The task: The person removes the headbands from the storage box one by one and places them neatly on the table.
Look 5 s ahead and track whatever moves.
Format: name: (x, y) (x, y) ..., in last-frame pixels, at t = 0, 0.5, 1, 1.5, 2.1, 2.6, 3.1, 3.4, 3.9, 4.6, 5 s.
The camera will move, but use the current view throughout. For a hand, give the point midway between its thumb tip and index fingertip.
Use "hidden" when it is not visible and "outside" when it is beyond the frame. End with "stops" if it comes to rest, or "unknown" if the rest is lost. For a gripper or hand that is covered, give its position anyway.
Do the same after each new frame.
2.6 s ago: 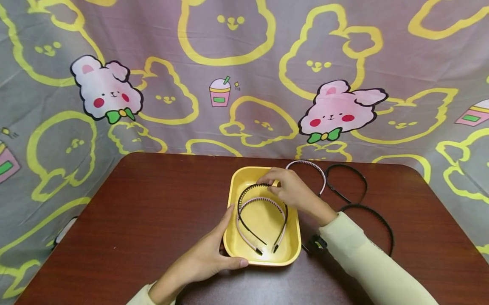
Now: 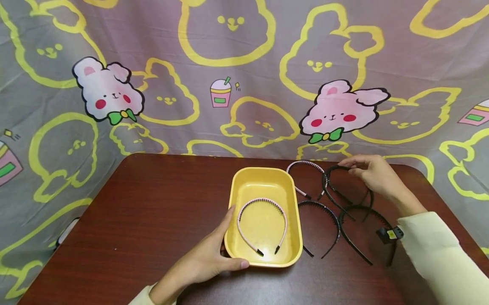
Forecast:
black toothed headband: (349, 191) (363, 190) (378, 190) (388, 191) (392, 191) stops
right hand: (344, 168) (362, 168) (379, 170) (390, 173) (396, 173) (398, 174) (395, 174) (395, 174) (394, 174) (388, 172) (378, 168)

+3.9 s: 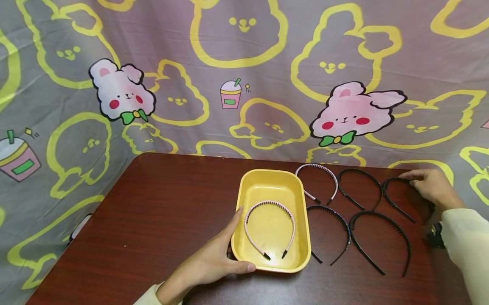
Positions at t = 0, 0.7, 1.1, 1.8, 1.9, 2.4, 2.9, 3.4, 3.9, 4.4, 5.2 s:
right hand: (409, 179) (403, 178) (392, 173) (365, 173) (360, 174) (334, 181) (309, 188) (288, 195) (276, 199) (271, 199) (269, 204)

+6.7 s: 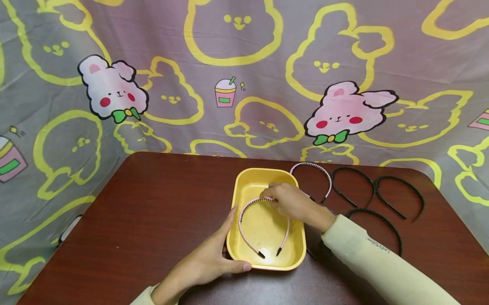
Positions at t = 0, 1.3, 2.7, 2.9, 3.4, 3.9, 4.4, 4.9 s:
pink headband with black tips: (264, 225) (284, 213) (375, 225) (385, 227) (407, 239) (424, 243) (434, 248) (440, 253)
right hand: (266, 202) (283, 185) (372, 198) (380, 201) (398, 210) (413, 216) (425, 218) (428, 225)

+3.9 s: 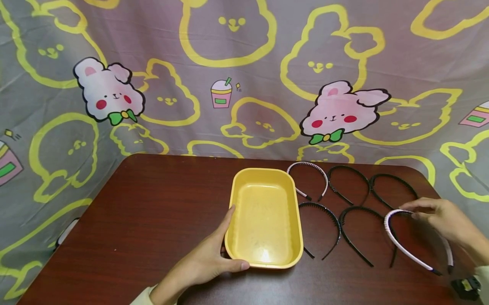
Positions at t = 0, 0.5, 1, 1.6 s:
pink headband with black tips: (418, 239) (428, 243) (433, 249) (431, 248)
right hand: (408, 212) (419, 215) (422, 222) (420, 222)

